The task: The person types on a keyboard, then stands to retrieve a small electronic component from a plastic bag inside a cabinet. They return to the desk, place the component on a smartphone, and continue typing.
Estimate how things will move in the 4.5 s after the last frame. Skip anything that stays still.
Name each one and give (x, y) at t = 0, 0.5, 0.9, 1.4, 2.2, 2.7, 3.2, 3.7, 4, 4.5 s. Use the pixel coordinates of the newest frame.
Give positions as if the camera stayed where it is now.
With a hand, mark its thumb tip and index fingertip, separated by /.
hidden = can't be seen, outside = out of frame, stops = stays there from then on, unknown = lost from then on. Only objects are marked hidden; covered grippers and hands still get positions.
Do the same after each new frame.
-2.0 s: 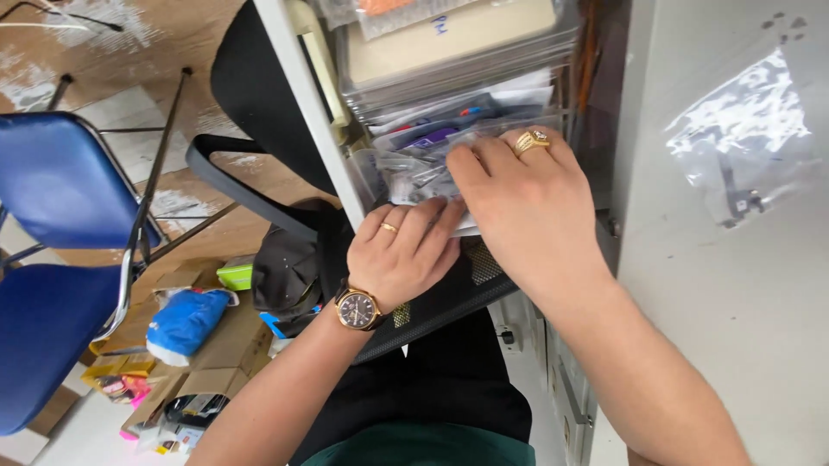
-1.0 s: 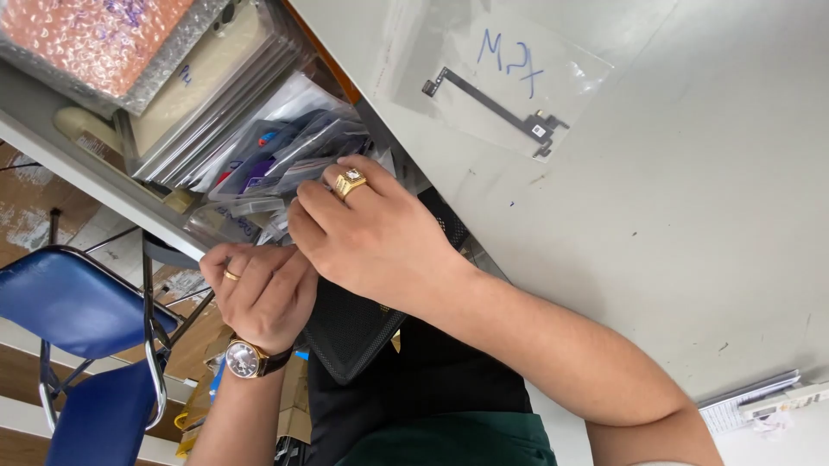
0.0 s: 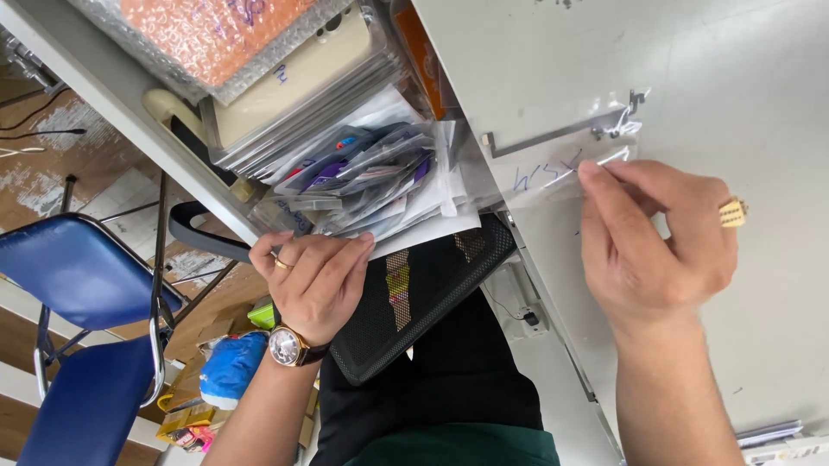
clear plastic bag with flex cable: (551, 153) (545, 148) (550, 148) (584, 162) (702, 126) (551, 144) (491, 151) (326, 270) (200, 235) outside
grey cabinet drawer: (304, 123) (304, 123) (308, 119) (310, 124) (439, 105) (503, 81) hidden hidden hidden hidden
left hand: (365, 232)/(367, 239) (386, 241)/(372, 239) (361, 227)/(357, 227) (235, 244)/(169, 179) (412, 196)/(382, 65) (273, 209)/(242, 170) (122, 367)/(129, 352) (23, 361)/(41, 334) outside outside
right hand: (620, 154)/(585, 166) (618, 149)/(588, 161) (605, 156)/(586, 160) (632, 183)/(632, 179) (712, 180)/(727, 167) unknown

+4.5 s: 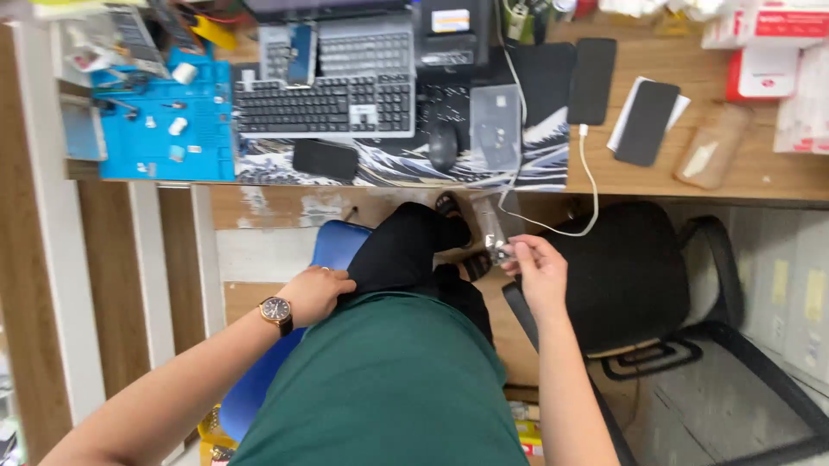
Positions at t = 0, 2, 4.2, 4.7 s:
clear plastic bag with flex cable: (491, 228) (333, 151) (317, 160) (317, 160)
black computer mouse: (443, 145) hidden (477, 136) (372, 158)
left hand: (333, 294)/(348, 295) (294, 257)/(299, 246) (276, 169)/(268, 149) (284, 136)/(267, 113)
right hand: (520, 243)/(512, 239) (350, 173)/(344, 162) (470, 140)/(489, 144) (336, 145)/(339, 123)

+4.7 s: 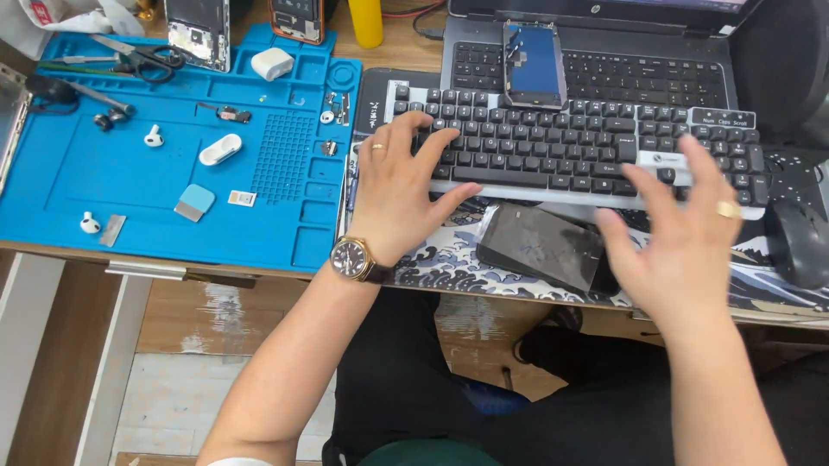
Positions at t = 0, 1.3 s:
left hand: (476, 185)/(452, 134) (495, 183)/(478, 133)
right hand: (602, 213)/(629, 170) (544, 177)/(560, 138)

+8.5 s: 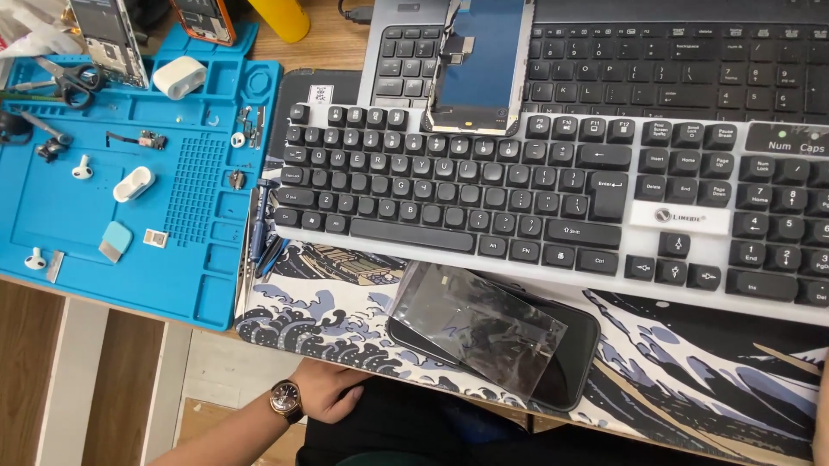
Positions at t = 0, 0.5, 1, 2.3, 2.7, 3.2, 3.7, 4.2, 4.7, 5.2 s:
black computer mouse: hidden hidden hidden hidden hidden outside outside outside (822, 443) hidden

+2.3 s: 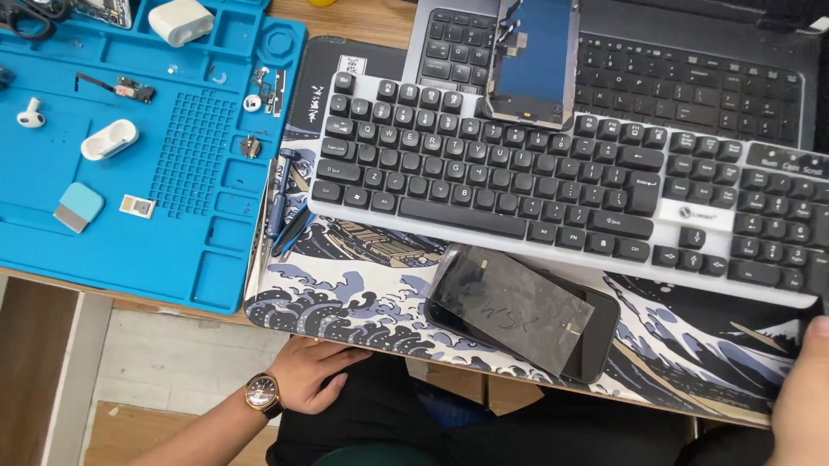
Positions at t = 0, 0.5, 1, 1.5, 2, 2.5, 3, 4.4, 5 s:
black computer mouse: hidden hidden outside outside outside outside hidden (818, 329) outside
left hand: (345, 374)/(368, 353) (341, 376)/(365, 354) (336, 372)/(360, 349) (335, 365)/(354, 345) (339, 374)/(361, 352) (340, 379)/(364, 358) (339, 382)/(363, 360) (482, 453)/(516, 455) (419, 215)/(396, 164)
right hand: (825, 321)/(828, 319) (801, 316)/(786, 314) (805, 316)/outside (773, 273)/(796, 240) (739, 257)/(762, 231) (456, 254)/(483, 178) (803, 329)/(809, 370) (792, 325)/outside (531, 229)/(554, 182)

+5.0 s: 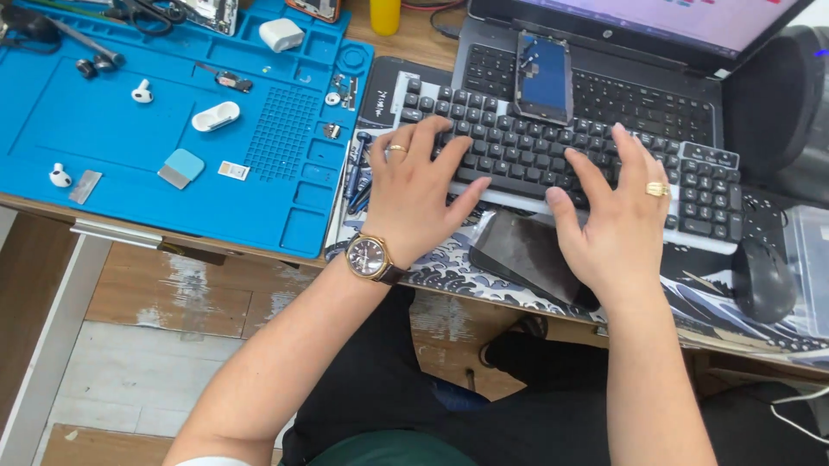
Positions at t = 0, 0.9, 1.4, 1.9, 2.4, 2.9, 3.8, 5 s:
left hand: (483, 179)/(465, 144) (498, 186)/(482, 150) (497, 190)/(485, 142) (495, 188)/(474, 156) (496, 181)/(473, 156) (496, 178)/(480, 136) (480, 164)/(472, 150) (510, 200)/(501, 155)
right hand: (560, 190)/(574, 160) (517, 208)/(535, 174) (569, 183)/(594, 144) unknown

